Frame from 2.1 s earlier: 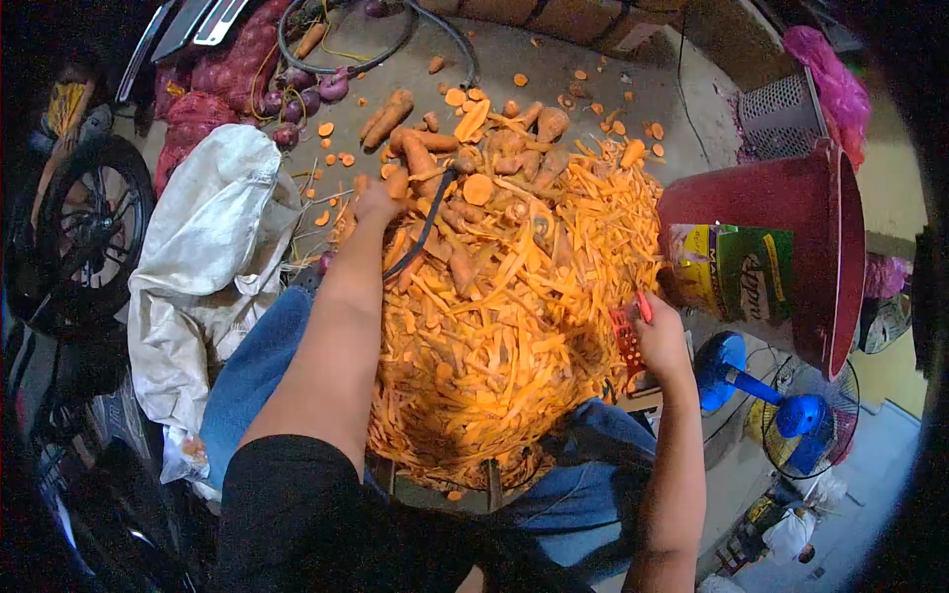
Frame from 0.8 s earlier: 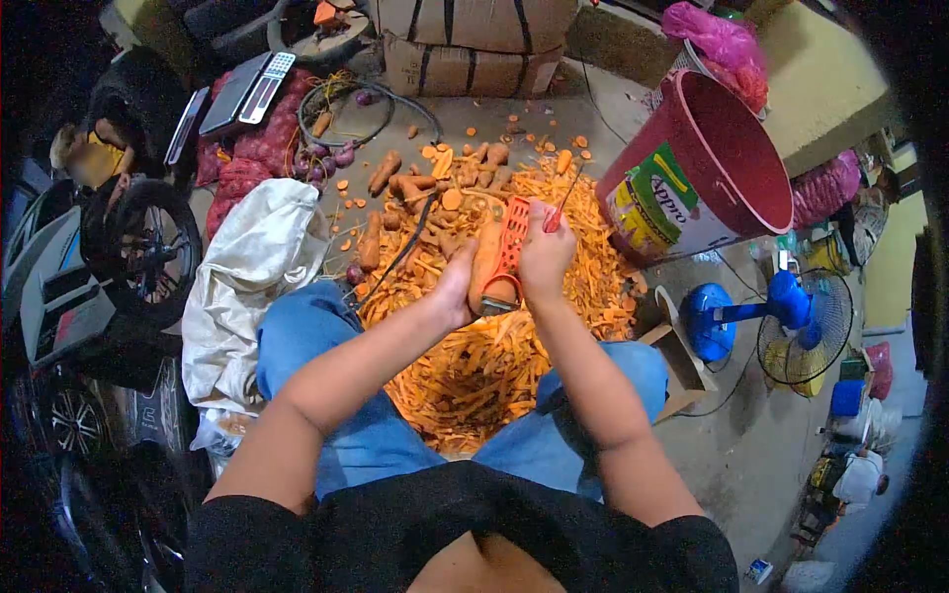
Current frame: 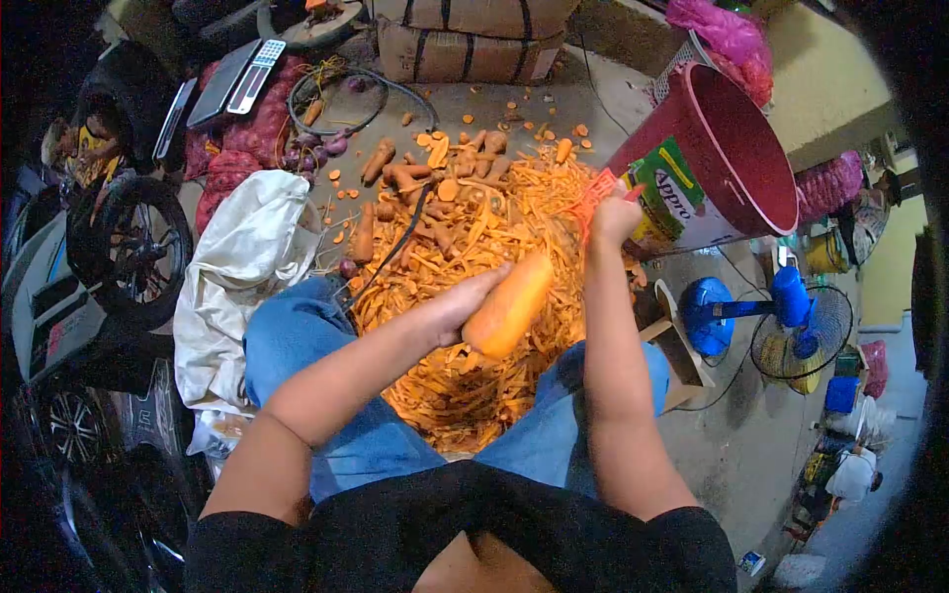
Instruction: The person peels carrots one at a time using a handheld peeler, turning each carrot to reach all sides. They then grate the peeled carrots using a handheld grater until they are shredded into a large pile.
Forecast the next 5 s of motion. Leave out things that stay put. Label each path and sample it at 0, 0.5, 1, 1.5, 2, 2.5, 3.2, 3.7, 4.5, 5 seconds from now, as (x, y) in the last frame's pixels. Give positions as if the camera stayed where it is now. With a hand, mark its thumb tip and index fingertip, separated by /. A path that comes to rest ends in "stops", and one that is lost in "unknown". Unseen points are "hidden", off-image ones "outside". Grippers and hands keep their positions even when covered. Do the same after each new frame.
thick carrot: (509, 304) (504, 289) (501, 297) (498, 297) (497, 293) (492, 283) (485, 271) (500, 303) (476, 273) (482, 274)
orange plastic peeler-grater: (593, 200) (577, 198) (573, 197) (563, 202) (533, 217) (505, 240) (567, 212) (590, 195) (490, 253) (537, 222)
red-handled knife: (635, 193) (618, 188) (617, 184) (608, 189) (583, 191) (551, 207) (627, 186) (632, 191) (539, 222) (596, 198)
left hand: (502, 262)/(526, 281) (493, 251)/(518, 269) (498, 260)/(517, 275) (500, 255)/(519, 277) (503, 251)/(518, 270) (492, 240)/(512, 252) (478, 229)/(507, 243) (496, 249)/(521, 268) (479, 230)/(505, 243) (479, 231)/(507, 245)
right hand: (618, 183)/(609, 196) (604, 171)/(595, 188) (604, 173)/(597, 181) (598, 173)/(590, 182) (568, 179)/(563, 192) (538, 196)/(537, 209) (600, 170)/(581, 181) (617, 171)/(605, 179) (519, 203)/(522, 223) (575, 181)/(564, 189)

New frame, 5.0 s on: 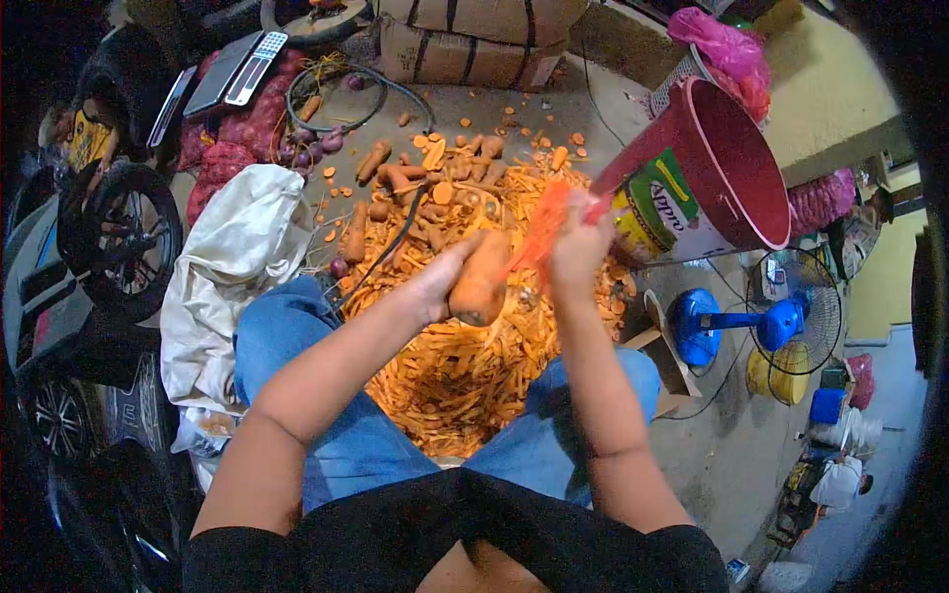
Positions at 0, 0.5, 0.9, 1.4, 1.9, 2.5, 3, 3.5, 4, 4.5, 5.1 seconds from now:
thick carrot: (480, 279) (482, 285) (493, 302) (499, 311) (499, 301) (503, 308) (497, 293) (494, 292) (489, 280) (488, 294) (492, 297)
orange plastic peeler-grater: (540, 228) (572, 210) (582, 201) (581, 201) (578, 201) (594, 200) (583, 202) (560, 206) (532, 227) (507, 246) (555, 205)
red-handled knife: (599, 208) (627, 200) (626, 195) (625, 193) (622, 195) (642, 196) (629, 199) (609, 196) (584, 205) (558, 214) (606, 192)
left hand: (480, 236)/(506, 251) (486, 243)/(510, 260) (503, 258)/(522, 277) (503, 263)/(522, 279) (500, 255)/(522, 280) (507, 265)/(527, 289) (501, 255)/(519, 274) (496, 253)/(516, 273) (492, 241)/(514, 262) (489, 246)/(514, 269) (492, 252)/(515, 277)
right hand: (580, 189)/(568, 198) (609, 184)/(595, 195) (616, 179)/(605, 188) (617, 177)/(607, 187) (614, 178)/(604, 186) (628, 176)/(614, 186) (622, 178)/(611, 188) (598, 176)/(589, 193) (573, 185)/(562, 198) (543, 199)/(534, 208) (594, 175)/(584, 184)

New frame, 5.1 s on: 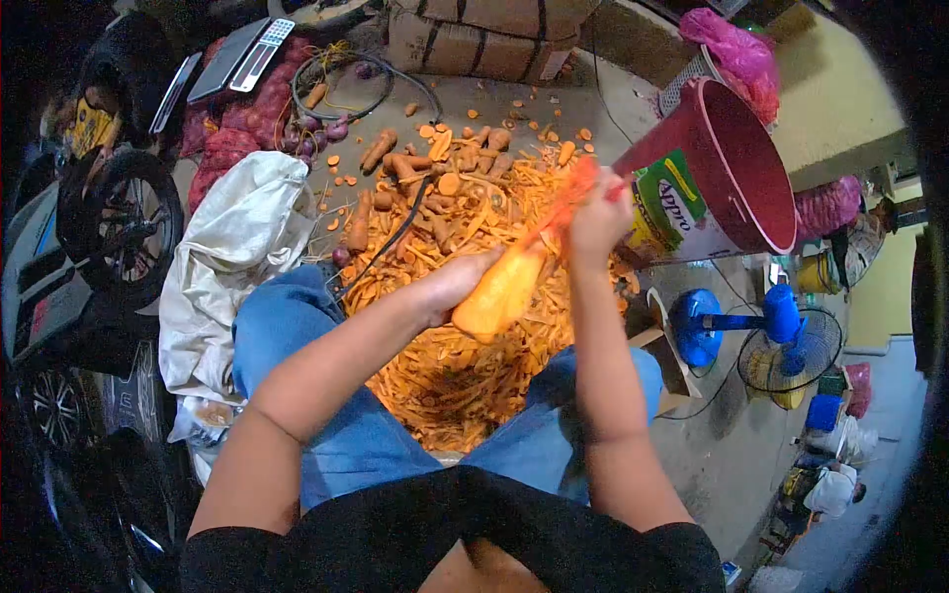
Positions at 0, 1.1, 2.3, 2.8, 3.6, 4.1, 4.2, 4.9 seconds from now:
thick carrot: (500, 291) (507, 285) (498, 285) (500, 292) (491, 292) (478, 232) (473, 227) (464, 225)
orange plastic peeler-grater: (566, 200) (594, 197) (600, 198) (614, 199) (615, 202) (520, 304) (519, 298) (506, 294)
red-handled knife: (618, 188) (646, 194) (654, 197) (664, 198) (657, 200) (528, 248) (537, 240) (499, 233)
left hand: (501, 246)/(524, 272) (507, 246)/(528, 271) (499, 243)/(522, 260) (500, 249)/(521, 269) (502, 261)/(514, 286) (479, 252)/(466, 206) (480, 253)/(466, 216) (465, 254)/(453, 212)
right hand: (607, 170)/(596, 179) (635, 175)/(619, 188) (636, 178)/(622, 192) (649, 181)/(633, 186) (644, 183)/(628, 198) (519, 269)/(514, 267) (519, 259)/(514, 260) (498, 250)/(501, 252)

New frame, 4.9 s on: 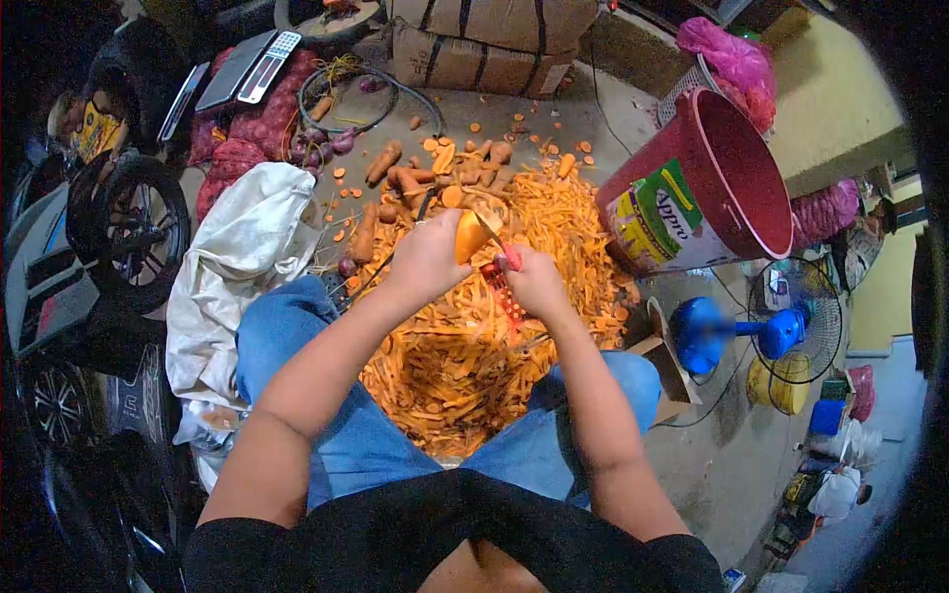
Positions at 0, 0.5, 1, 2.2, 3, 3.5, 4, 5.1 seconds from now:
thick carrot: (467, 236) (473, 240) (495, 258) (486, 225) (489, 242) (474, 251) (470, 299) hidden
orange plastic peeler-grater: (507, 301) (501, 301) (498, 321) (515, 293) (514, 294) (530, 272) (504, 321) (594, 236)
red-handled knife: (500, 243) (500, 249) hidden (511, 238) (521, 249) (554, 220) (512, 261) (624, 203)
left hand: (467, 262)/(457, 223) (463, 261)/(462, 226) (508, 293)/(506, 240) (483, 256)/(477, 212) (487, 280)/(495, 228) (449, 262)/(471, 224) (476, 289)/(482, 248) (425, 287)/(411, 281)
right hand: (499, 260)/(502, 262) (498, 273)/(508, 273) (487, 270)/(475, 271) (515, 255)/(524, 260) (506, 255)/(505, 253) (524, 228)/(504, 237) (489, 276)/(483, 288) (603, 195)/(592, 203)

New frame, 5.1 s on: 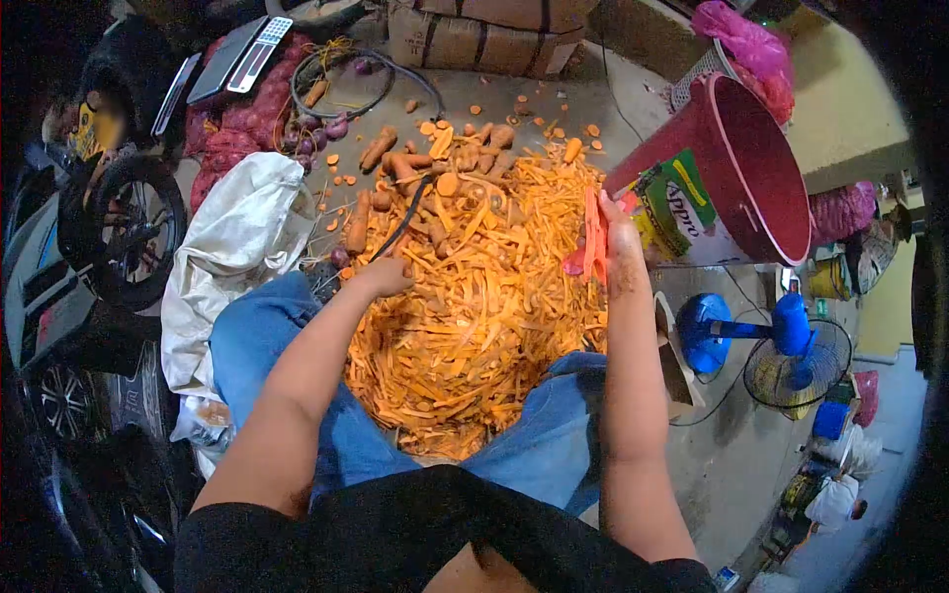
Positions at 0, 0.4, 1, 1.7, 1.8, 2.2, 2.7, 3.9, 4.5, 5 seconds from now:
long tapered carrot: (357, 222) (357, 222) (357, 209) (395, 134) (413, 109) (472, 266) (460, 256) (466, 269) stops
orange plastic peeler-grater: (593, 237) (596, 227) (573, 232) (581, 226) (587, 224) (558, 247) (486, 242) (600, 196) (589, 201) (630, 203)
red-handled knife: (629, 202) (628, 193) (600, 195) (624, 185) (635, 189) (608, 217) (553, 197) (657, 194) (650, 194) (684, 208)
left hand: (413, 285)/(400, 277) (376, 267)/(366, 268) (364, 235)/(348, 231) (389, 156)/(424, 147) (402, 134)/(455, 123) (467, 231)/(498, 245) (466, 230)/(498, 237) (476, 248)/(499, 268) (477, 248)/(499, 262) (483, 254)/(506, 269)
right hand: (604, 192)/(592, 200) (600, 189)/(594, 201) (579, 192)/(581, 210) (596, 184)/(594, 199) (608, 182)/(601, 193) (577, 203)/(563, 204) (521, 193)/(514, 201) (626, 178)/(615, 179) (615, 179)/(606, 183) (658, 190)/(648, 188)

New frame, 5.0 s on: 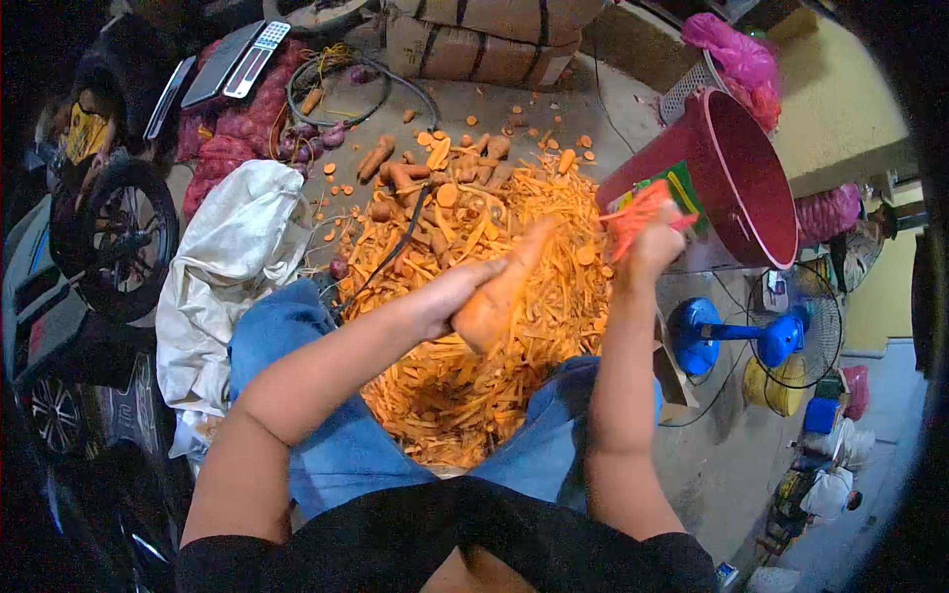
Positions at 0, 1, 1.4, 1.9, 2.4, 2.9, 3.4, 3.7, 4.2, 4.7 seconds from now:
orange plastic peeler-grater: (635, 216) (607, 210) (535, 241) (521, 253) (527, 250) (517, 257) (513, 261) (638, 211) (650, 218) (646, 215)
red-handled knife: (685, 221) (650, 208) (585, 217) (577, 223) (583, 224) (574, 228) (566, 236) (691, 215) (701, 221) (692, 219)
right hand: (661, 204)/(651, 202) (635, 198)/(627, 207) (575, 201)/(570, 212) (563, 209)/(557, 216) (576, 207)/(567, 211) (561, 213)/(558, 218) (549, 222)/(547, 223) (671, 200)/(659, 202) (678, 205)/(667, 207) (676, 203)/(666, 207)

